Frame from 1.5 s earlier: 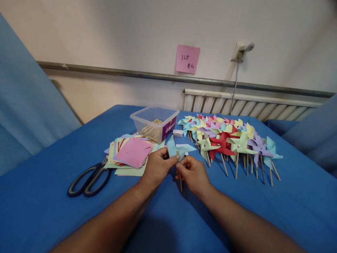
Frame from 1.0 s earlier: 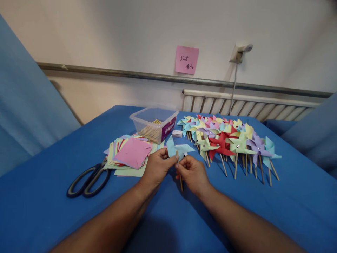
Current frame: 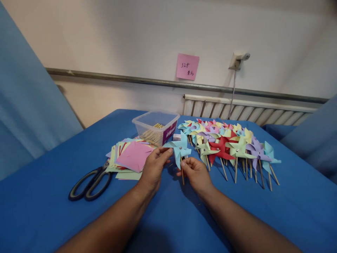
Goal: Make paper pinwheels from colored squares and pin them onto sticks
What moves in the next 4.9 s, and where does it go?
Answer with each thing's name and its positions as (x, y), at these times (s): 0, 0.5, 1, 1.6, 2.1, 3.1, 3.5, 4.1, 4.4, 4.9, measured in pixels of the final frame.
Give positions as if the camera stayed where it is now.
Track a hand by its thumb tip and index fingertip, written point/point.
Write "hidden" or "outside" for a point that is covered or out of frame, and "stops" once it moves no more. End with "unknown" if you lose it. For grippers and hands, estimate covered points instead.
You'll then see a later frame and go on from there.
light blue paper pinwheel on a stick: (180, 149) (175, 154) (176, 158) (176, 158) (177, 158) (175, 157) (175, 157) (175, 157) (175, 157) (179, 159)
left hand: (172, 150)/(172, 149) (175, 153)/(177, 156) (177, 156)/(178, 155) (178, 156)/(181, 155) (179, 157)/(181, 158) (177, 154)/(179, 153) (177, 155)/(178, 149) (178, 155)/(178, 153) (179, 156)/(179, 152) (183, 159)/(184, 154)
right hand: (179, 161)/(181, 166) (174, 167)/(176, 171) (176, 168)/(183, 154) (181, 163)/(184, 154) (181, 164)/(183, 154) (185, 163)/(183, 149) (182, 166)/(183, 149) (182, 167)/(179, 152) (181, 167)/(178, 153) (187, 158)/(184, 155)

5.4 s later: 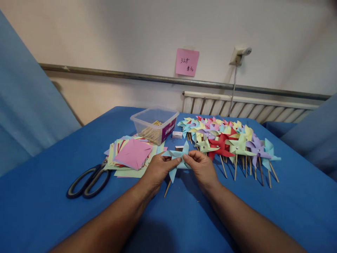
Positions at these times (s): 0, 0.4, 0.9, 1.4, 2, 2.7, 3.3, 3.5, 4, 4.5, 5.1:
light blue paper pinwheel on a stick: (179, 159) (179, 159) (179, 160) (180, 162) (180, 163) (180, 161) (180, 160) (180, 160) (181, 161) stops
right hand: (184, 156)/(184, 156) (185, 155)/(189, 159) (188, 153)/(189, 160) (185, 156)/(184, 154) (186, 156)/(187, 158) (187, 155)/(188, 159) (188, 153)/(188, 158) (190, 151)/(189, 158) (188, 152)/(185, 153) stops

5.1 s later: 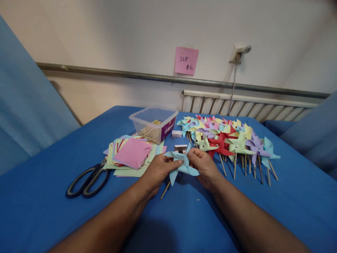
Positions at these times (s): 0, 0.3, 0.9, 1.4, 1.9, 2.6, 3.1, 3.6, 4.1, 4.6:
left hand: (184, 161)/(185, 157) (183, 160)/(185, 155) (183, 159)/(184, 154) (182, 158)/(183, 157) (184, 158)/(182, 151) (185, 159)/(182, 155) (184, 160)/(181, 155) (180, 154)/(176, 156) (171, 146)/(175, 157) (175, 150)/(175, 158)
right hand: (187, 153)/(187, 158) (184, 158)/(185, 157) (185, 157)/(185, 157) (185, 156)/(186, 158) (181, 160)/(181, 158) (181, 158)/(181, 155) (181, 157)/(181, 155) (183, 156)/(181, 151) (180, 161)/(178, 155) (180, 163)/(177, 156)

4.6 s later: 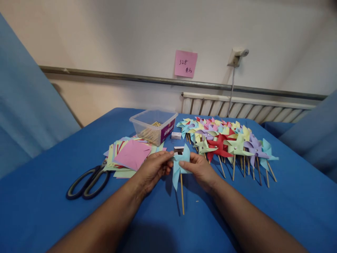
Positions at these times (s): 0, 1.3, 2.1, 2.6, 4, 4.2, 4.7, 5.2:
light blue paper pinwheel on a stick: (180, 163) (180, 166) (181, 163) (183, 155) (183, 156) (182, 156) (183, 155) (184, 159)
left hand: (174, 151)/(174, 160) (179, 161)/(177, 157) (177, 157)/(176, 150) (181, 158)/(184, 163) (176, 160)/(178, 154) (176, 160)/(179, 157) stops
right hand: (180, 164)/(176, 157) (180, 166)/(176, 160) (182, 163)/(177, 155) (185, 156)/(183, 152) (183, 157)/(181, 151) (183, 157)/(181, 150) (184, 155)/(183, 150) (182, 158)/(180, 150)

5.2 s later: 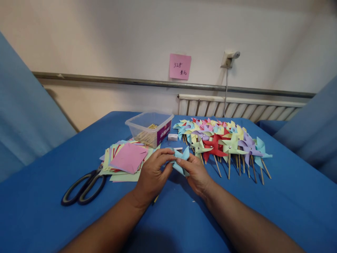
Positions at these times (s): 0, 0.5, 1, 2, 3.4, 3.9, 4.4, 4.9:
light blue paper pinwheel on a stick: (180, 161) (180, 160) (180, 155) (181, 153) (184, 156) (186, 159) (170, 143) (168, 140)
left hand: (170, 162)/(177, 158) (172, 164)/(177, 157) (175, 163)/(174, 159) (183, 169)/(181, 168) (182, 169)/(181, 170) (184, 172)/(183, 174) (174, 157)/(174, 156) (174, 155)/(173, 155)
right hand: (178, 160)/(175, 152) (179, 159)/(177, 152) (182, 156)/(180, 151) (183, 153)/(182, 150) (193, 144)/(187, 145) (190, 147)/(190, 150) (197, 142)/(189, 149) (167, 167)/(172, 167)

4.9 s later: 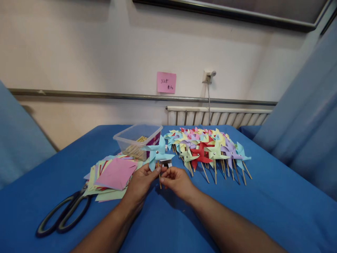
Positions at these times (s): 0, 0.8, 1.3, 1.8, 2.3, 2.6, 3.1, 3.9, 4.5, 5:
light blue paper pinwheel on a stick: (157, 153) (157, 158) (156, 160) (162, 154) (164, 152) (165, 152) (165, 151) (159, 157) stops
left hand: (163, 167)/(163, 167) (145, 159)/(147, 158) (143, 159)/(141, 158) (162, 171)/(161, 168) (163, 172)/(159, 171) (163, 172)/(160, 173) (163, 172)/(160, 173) (154, 163)/(156, 165) (148, 161)/(150, 160) (144, 160)/(143, 160)
right hand: (158, 180)/(162, 179) (157, 186)/(162, 186) (156, 188)/(162, 187) (160, 182)/(165, 182) (161, 178)/(166, 178) (161, 177)/(166, 178) (161, 177)/(166, 178) (158, 185)/(163, 185) stops

